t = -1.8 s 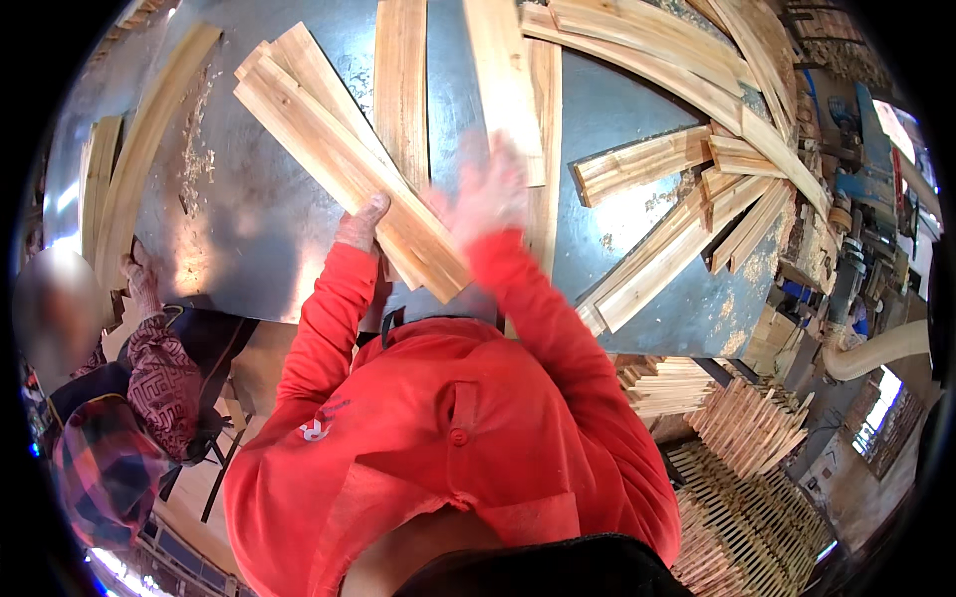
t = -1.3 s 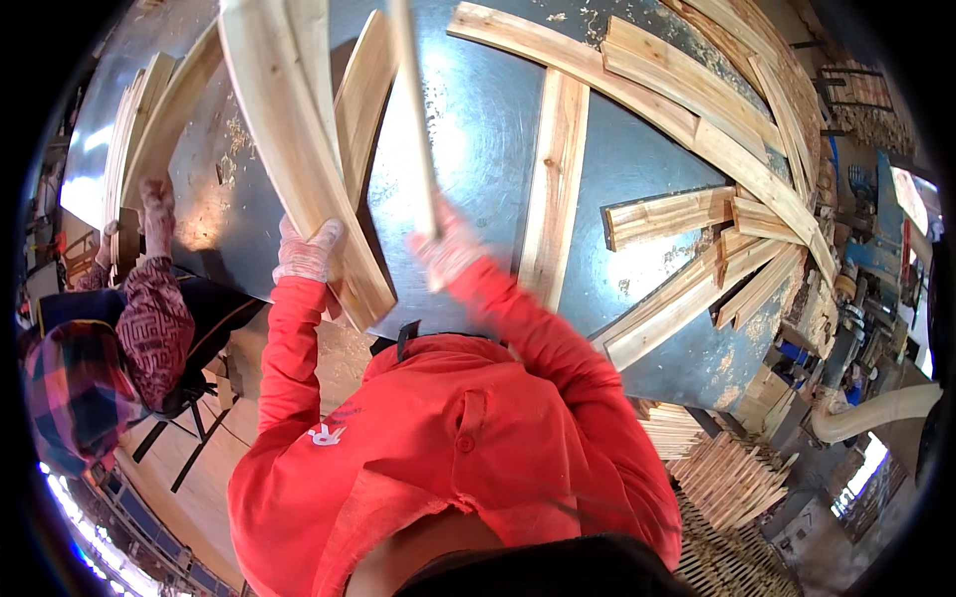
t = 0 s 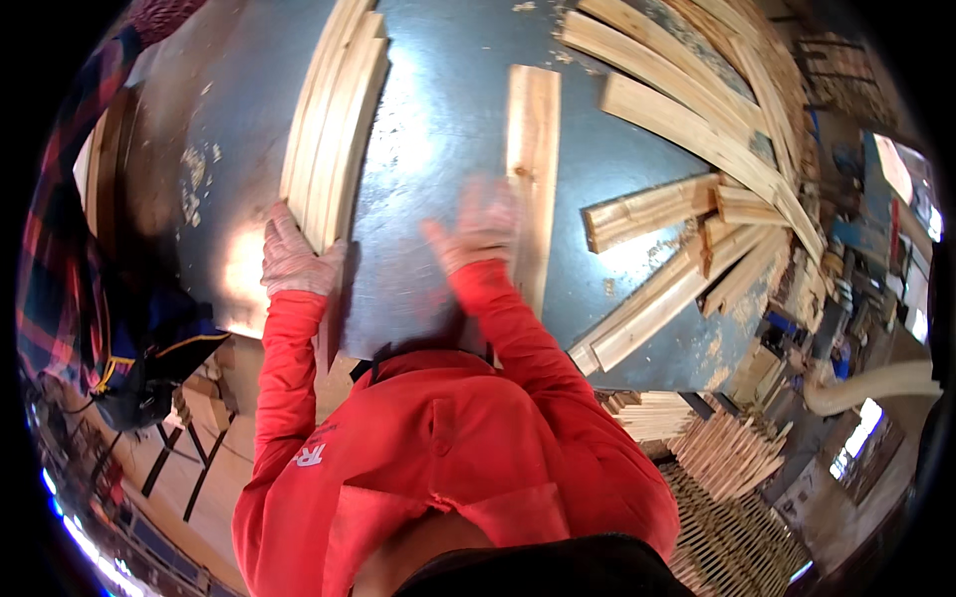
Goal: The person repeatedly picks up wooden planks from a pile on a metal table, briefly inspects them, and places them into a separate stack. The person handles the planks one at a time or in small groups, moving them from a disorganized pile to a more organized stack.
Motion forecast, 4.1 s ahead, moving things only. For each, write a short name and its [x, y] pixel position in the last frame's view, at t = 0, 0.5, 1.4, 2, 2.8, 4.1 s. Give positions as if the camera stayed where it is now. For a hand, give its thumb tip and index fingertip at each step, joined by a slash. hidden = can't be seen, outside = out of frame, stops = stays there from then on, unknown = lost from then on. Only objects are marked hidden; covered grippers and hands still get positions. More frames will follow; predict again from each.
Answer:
bundle of pale wooden planks: [332, 142] [340, 130] [313, 179] stops
bundle of pale wooden planks: [687, 131] [687, 131] [616, 132] [595, 156] [594, 136] [585, 224]
pale wooden plank: [657, 75] [657, 75] [610, 32] hidden hidden hidden
pale wooden plank: [672, 52] [672, 52] [672, 52] [629, 163] hidden hidden
pale wooden plank: hidden hidden [705, 136] [705, 136] [666, 82] hidden
left hand: [336, 242]/[273, 201] [338, 254]/[281, 206] [511, 174]/[513, 174] [509, 163]/[492, 150] [503, 192]/[500, 200] [516, 281]/[469, 233]
right hand: [435, 223]/[476, 177] [367, 169]/[402, 118] [585, 69]/[631, 34] [623, 176]/[653, 175] [676, 132]/[675, 70] [640, 175]/[690, 180]

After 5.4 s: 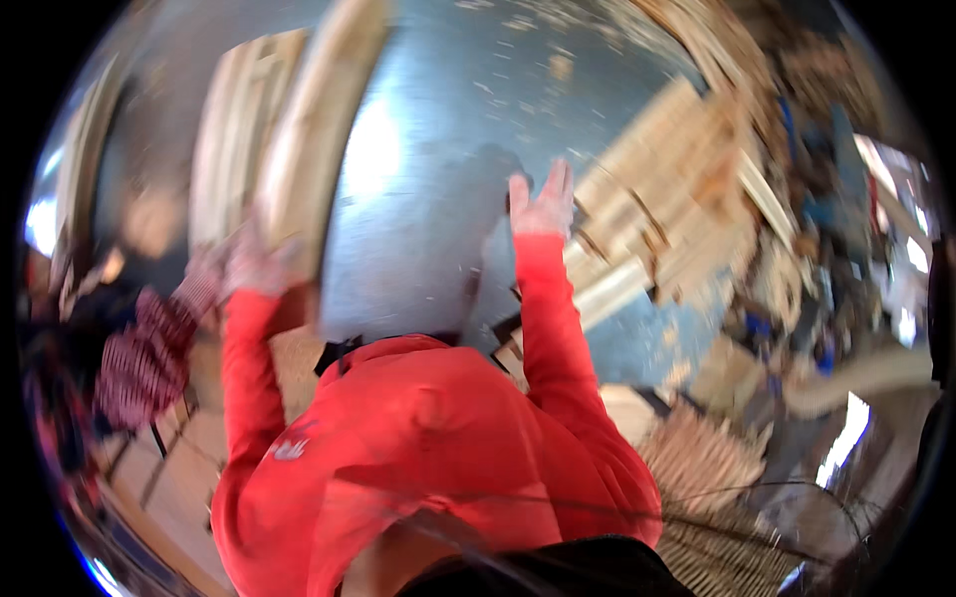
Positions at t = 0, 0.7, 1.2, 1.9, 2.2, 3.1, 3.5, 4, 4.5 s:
bundle of pale wooden planks: [311, 142] [237, 147] [258, 172] stops
bundle of pale wooden planks: hidden [726, 151] [681, 172] [571, 115] [556, 124] [531, 135] [521, 183] [457, 143] [466, 145]
knotty wooden plank: hidden [737, 111] [737, 111] [685, 160] [568, 158] hidden hidden hidden hidden
pale wooden plank: hidden hidden [771, 183] [771, 183] [771, 183] [771, 183] [611, 147] hidden hidden
pale wooden plank: hidden hidden hidden hidden [662, 172] [639, 150] hidden hidden hidden
pale wooden plank: hidden hidden hidden hidden hidden hidden [683, 116] [604, 155] hidden
pale wooden plank: hidden hidden hidden hidden hidden hidden hidden [674, 122] [645, 134]
left hand: [296, 242]/[251, 204] [223, 277]/[189, 249] [507, 129]/[508, 143] [584, 112]/[571, 105] [550, 138]/[533, 141] [484, 175]/[475, 159] [505, 221]/[482, 181] [421, 213]/[397, 173] [450, 235]/[401, 181]
right hand: [515, 180]/[566, 160] [697, 159]/[731, 144] [587, 183]/[579, 174] [661, 189]/[696, 195] [591, 216]/[613, 202] [590, 202]/[660, 187] [551, 182]/[577, 114] [609, 121]/[601, 128] [589, 175]/[649, 176]

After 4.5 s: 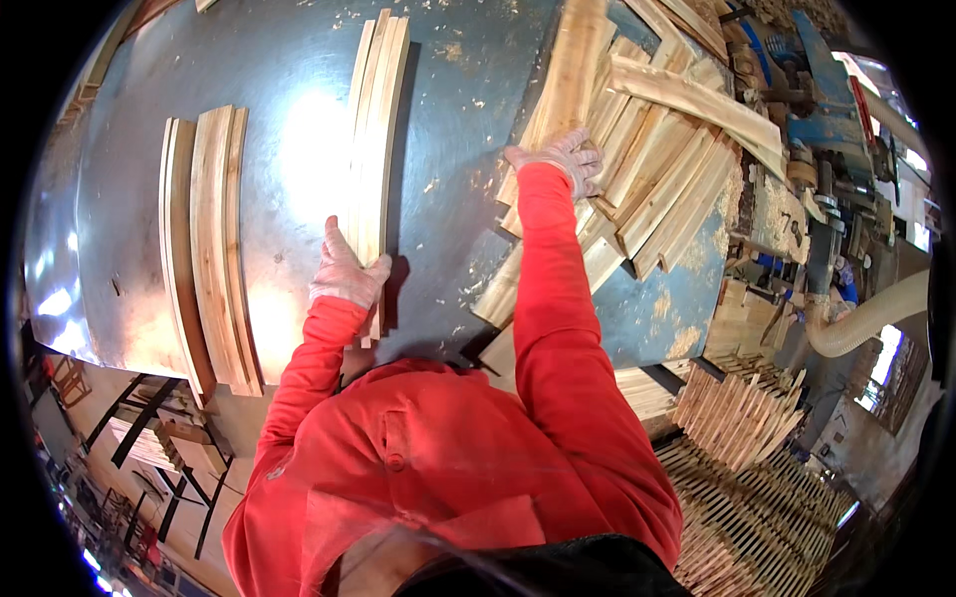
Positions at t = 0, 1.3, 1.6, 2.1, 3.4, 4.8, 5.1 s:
bundle of pale wooden planks: [206, 246] [206, 246] [206, 246] [206, 246] [132, 277] [114, 269] [114, 269]
bundle of pale wooden planks: [375, 164] [331, 174] [324, 207] [327, 190] [148, 268] [376, 156] [392, 160]
knotty wooden plank: hidden [454, 142] [454, 142] [454, 142] [454, 142] [454, 142] [542, 74]
left hand: [383, 258]/[323, 219] [351, 305]/[284, 262] [305, 285]/[308, 250] [308, 288]/[290, 284] [126, 318]/[128, 304] [390, 200]/[373, 198] [387, 196]/[387, 198]
right hand: [521, 153]/[591, 134] [351, 337]/[355, 287] [368, 246]/[360, 242] [331, 290]/[385, 213] [168, 348]/[152, 317] [435, 222]/[477, 169] [538, 154]/[561, 142]

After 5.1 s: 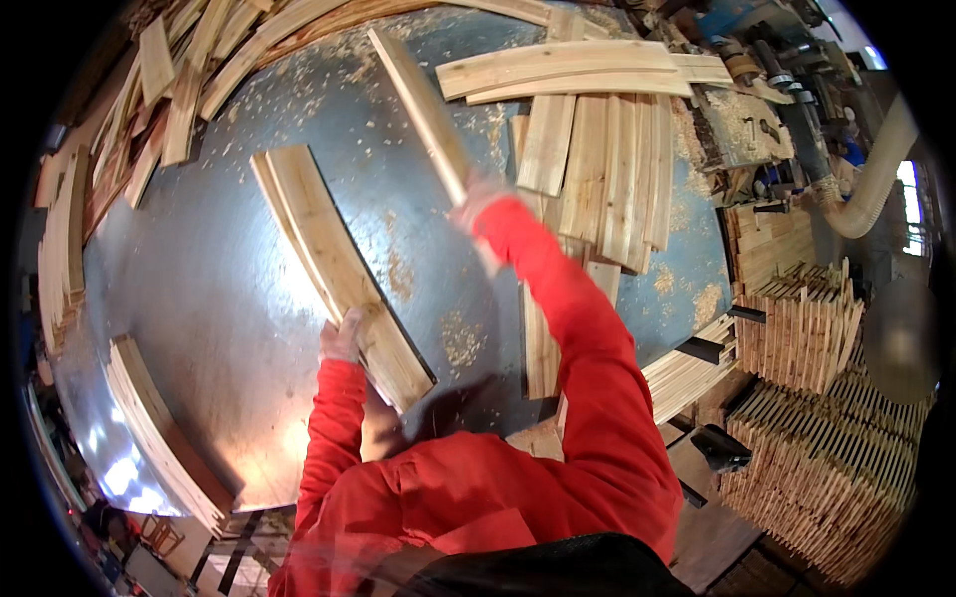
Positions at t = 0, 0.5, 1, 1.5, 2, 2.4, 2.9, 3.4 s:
bundle of pale wooden planks: [341, 276] [365, 274] [313, 323] [332, 315] [323, 342] [313, 330] [304, 321] [289, 349]
knotty wooden plank: [430, 127] [301, 245] [244, 284] hidden hidden hidden hidden hidden
pair of pale wooden planks: [565, 70] [526, 74] [446, 205] [358, 276] [355, 300] [344, 240] hidden hidden
left hand: [350, 310]/[355, 308] [355, 327]/[355, 317] [303, 372]/[301, 364] [379, 354]/[306, 340] [355, 368]/[294, 356] [358, 377]/[290, 362] [349, 368]/[286, 351] [319, 405]/[314, 395]
right hand: [457, 209]/[476, 184] [572, 48]/[609, 101] [425, 171]/[470, 136] [351, 281]/[381, 253] [328, 271]/[358, 240] [363, 279]/[375, 255] [391, 372]/[387, 344] [319, 408]/[323, 343]

